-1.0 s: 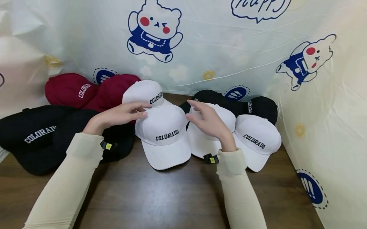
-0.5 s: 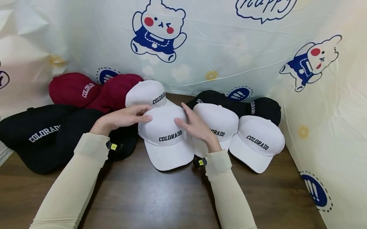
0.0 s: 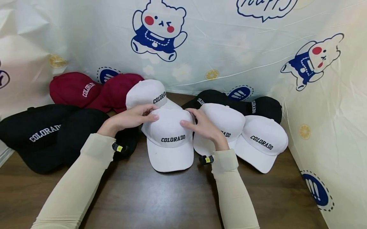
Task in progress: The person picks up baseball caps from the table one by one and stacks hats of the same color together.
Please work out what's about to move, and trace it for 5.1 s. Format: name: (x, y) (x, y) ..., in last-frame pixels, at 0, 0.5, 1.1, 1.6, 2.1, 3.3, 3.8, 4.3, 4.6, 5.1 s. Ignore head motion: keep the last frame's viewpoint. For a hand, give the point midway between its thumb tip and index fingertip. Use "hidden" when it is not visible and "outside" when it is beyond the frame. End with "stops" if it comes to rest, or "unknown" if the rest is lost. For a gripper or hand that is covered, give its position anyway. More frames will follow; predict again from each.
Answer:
white COLORADO baseball cap: (170, 139) (170, 144) (169, 154) (167, 158) (166, 155) stops
white COLORADO baseball cap: (222, 128) (222, 128) (222, 128) (222, 128) (222, 128) (222, 128) (216, 133) (217, 134) (219, 131) (226, 123)
left hand: (153, 117) (153, 120) (154, 128) (155, 131) (153, 128) (170, 117) (180, 122) (180, 122) (179, 120) (173, 109)
right hand: (178, 116) (181, 126) (178, 135) (175, 138) (174, 135) (232, 108) (230, 114) (234, 115) (238, 114) (247, 110)

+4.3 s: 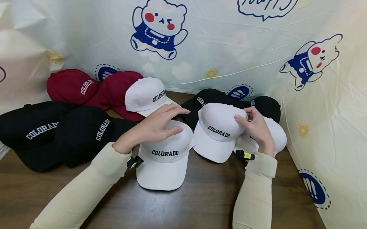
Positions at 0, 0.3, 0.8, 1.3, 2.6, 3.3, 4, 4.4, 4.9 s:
white COLORADO baseball cap: (218, 132) (221, 129) (231, 120) (216, 122) (174, 146) (164, 147) (164, 152) (163, 152) (166, 151)
left hand: (180, 120) (179, 118) (173, 107) (166, 97) (159, 120) (149, 116) (145, 122) (145, 121) (148, 123)
right hand: (234, 114) (237, 113) (247, 109) (241, 111) (192, 121) (183, 124) (177, 127) (177, 127) (179, 126)

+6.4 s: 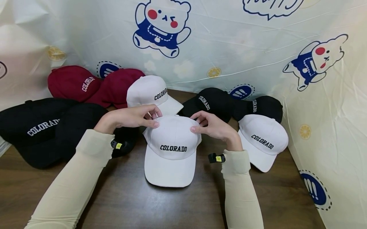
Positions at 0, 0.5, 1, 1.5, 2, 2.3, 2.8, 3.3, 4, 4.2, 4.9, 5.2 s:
white COLORADO baseball cap: (153, 95) (153, 95) (153, 95) (153, 95) (153, 97) (153, 97) (153, 99) (151, 97) (145, 79) (148, 80) (167, 110) (172, 125)
left hand: (153, 122) (151, 119) (143, 98) (127, 83) (124, 87) (126, 88) (133, 94) (134, 90) (121, 70) (123, 68) (143, 88) (150, 102)
right hand: (186, 124) (189, 122) (189, 117) (186, 113) (184, 110) (182, 110) (182, 110) (183, 109) (186, 107) (189, 104) (194, 98) (193, 98)

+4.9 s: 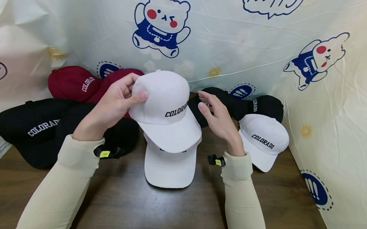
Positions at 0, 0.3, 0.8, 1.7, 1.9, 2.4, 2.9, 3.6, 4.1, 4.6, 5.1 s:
white COLORADO baseball cap: (165, 111) (170, 126) (170, 136) (174, 145) (173, 146) (174, 150) (172, 150) (172, 149) (172, 147) stops
left hand: (142, 88) (149, 102) (151, 107) (154, 115) (155, 117) (157, 120) (155, 120) (155, 122) (155, 120) stops
right hand: (193, 98) (192, 98) (189, 110) (190, 123) (190, 125) (189, 129) (188, 128) (188, 128) (188, 125) (188, 124) (196, 120)

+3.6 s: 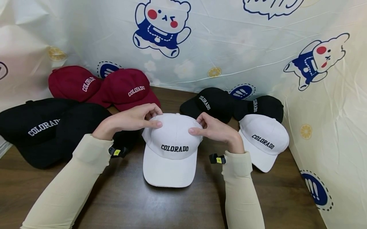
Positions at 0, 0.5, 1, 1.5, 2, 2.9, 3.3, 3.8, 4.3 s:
white COLORADO baseball cap: (263, 142) (263, 142) (263, 142) (263, 142) (263, 142) (260, 141) (255, 144) (250, 145) (249, 133)
left hand: (155, 122) (155, 120) (156, 119) (156, 117) (160, 114) (170, 119) (170, 119) (169, 117) (165, 111)
right hand: (188, 128) (188, 125) (188, 124) (197, 120) (232, 112) (279, 124) (272, 127) (263, 125) (263, 113)

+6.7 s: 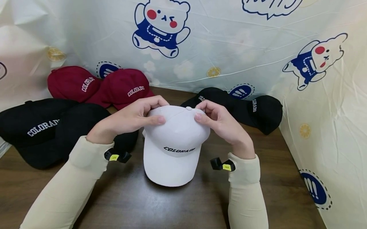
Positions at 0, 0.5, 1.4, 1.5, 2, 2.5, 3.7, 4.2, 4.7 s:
white COLORADO baseball cap: (175, 145) (175, 141) (174, 144) (174, 144) (173, 143) (173, 142) (169, 140) stops
left hand: (162, 116) (158, 109) (156, 113) (156, 114) (156, 115) (157, 115) (153, 112) (152, 112) (158, 109)
right hand: (189, 116) (193, 117) (188, 118) (188, 119) (188, 119) (187, 118) (184, 117) (191, 114) (224, 101)

